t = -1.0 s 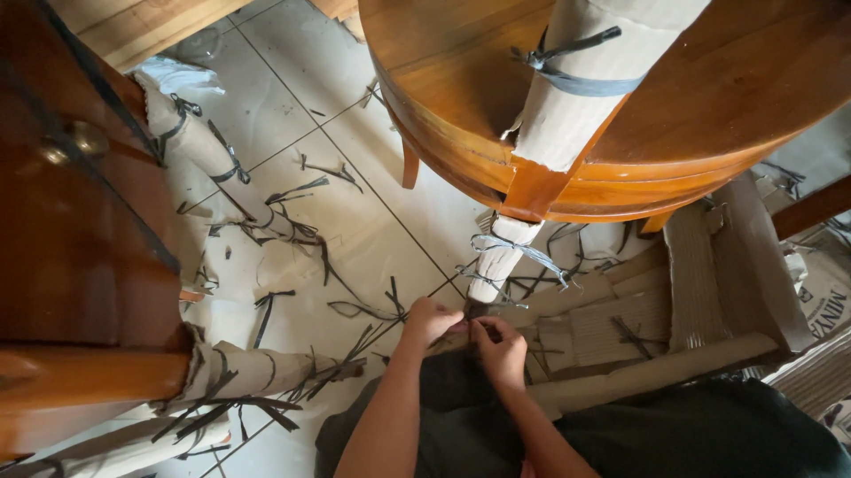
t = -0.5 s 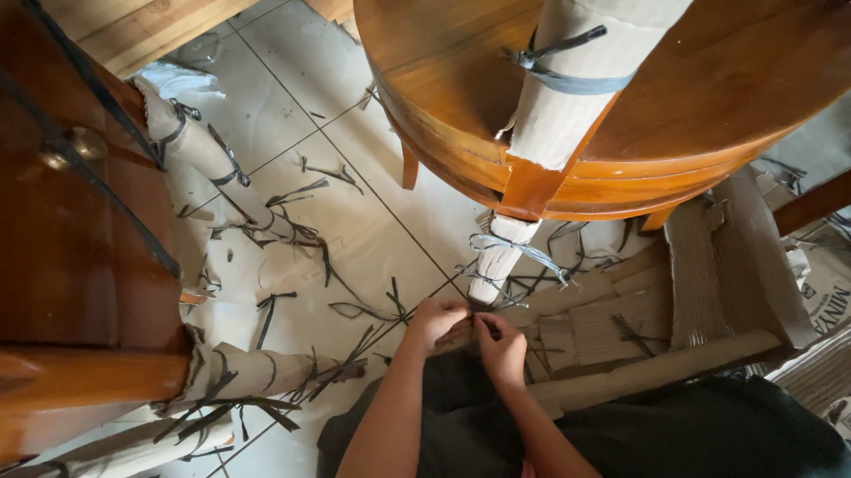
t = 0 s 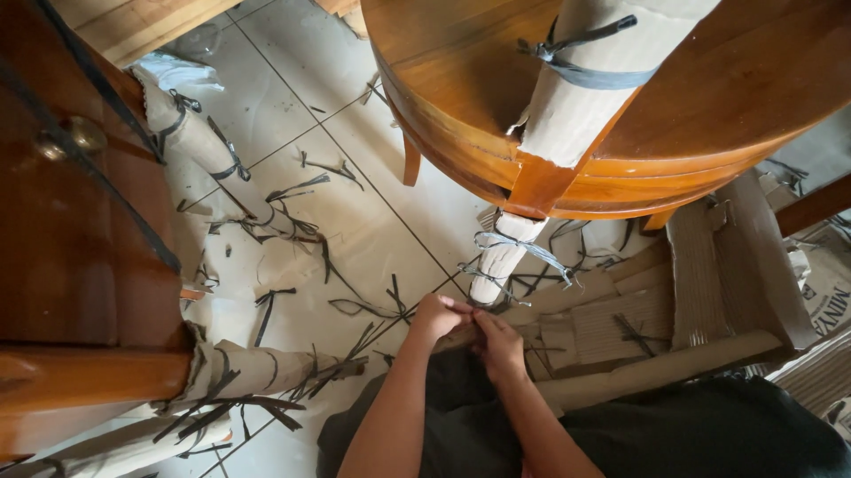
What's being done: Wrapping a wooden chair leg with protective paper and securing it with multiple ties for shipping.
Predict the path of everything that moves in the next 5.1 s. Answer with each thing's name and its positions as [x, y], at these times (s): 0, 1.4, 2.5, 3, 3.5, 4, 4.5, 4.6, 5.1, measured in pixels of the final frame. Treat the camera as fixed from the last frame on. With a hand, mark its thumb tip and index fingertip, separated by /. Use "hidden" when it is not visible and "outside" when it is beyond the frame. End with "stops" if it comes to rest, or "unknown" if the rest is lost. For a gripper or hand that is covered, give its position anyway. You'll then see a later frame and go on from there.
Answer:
thin dark plastic tie string: [473, 309] [472, 304] [484, 304] [484, 302] [487, 305] [485, 309] [494, 309] [491, 314] [481, 308]
left hand: [471, 319]/[471, 313] [474, 306]/[473, 306] [466, 308]/[474, 302] [471, 283]/[464, 307] [470, 298]/[472, 312] [472, 308]/[480, 304] [483, 307]/[482, 308] stops
right hand: [477, 311]/[478, 314] [475, 305]/[498, 309] [507, 303]/[507, 307] [509, 303]/[507, 309] [507, 305]/[505, 308] [491, 314]/[491, 318] [496, 332]/[485, 333] [489, 327]/[481, 326] [487, 314]/[487, 308]

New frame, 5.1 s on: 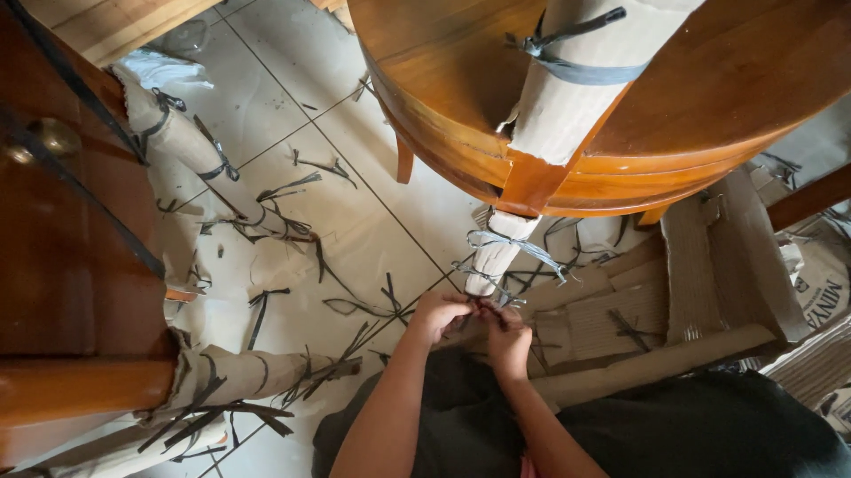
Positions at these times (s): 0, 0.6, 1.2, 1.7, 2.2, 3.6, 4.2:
left hand: [478, 307]/[470, 302] [474, 313]/[468, 303] [464, 314]/[466, 302] [473, 310]/[471, 307] [466, 307]/[468, 307] [459, 293]/[450, 286] [507, 354]/[498, 335]
right hand: [484, 309]/[484, 304] [473, 307]/[474, 302] [474, 306]/[476, 306] [476, 305]/[480, 307] [472, 317]/[489, 303] [525, 305]/[523, 300] [620, 381]/[601, 359]

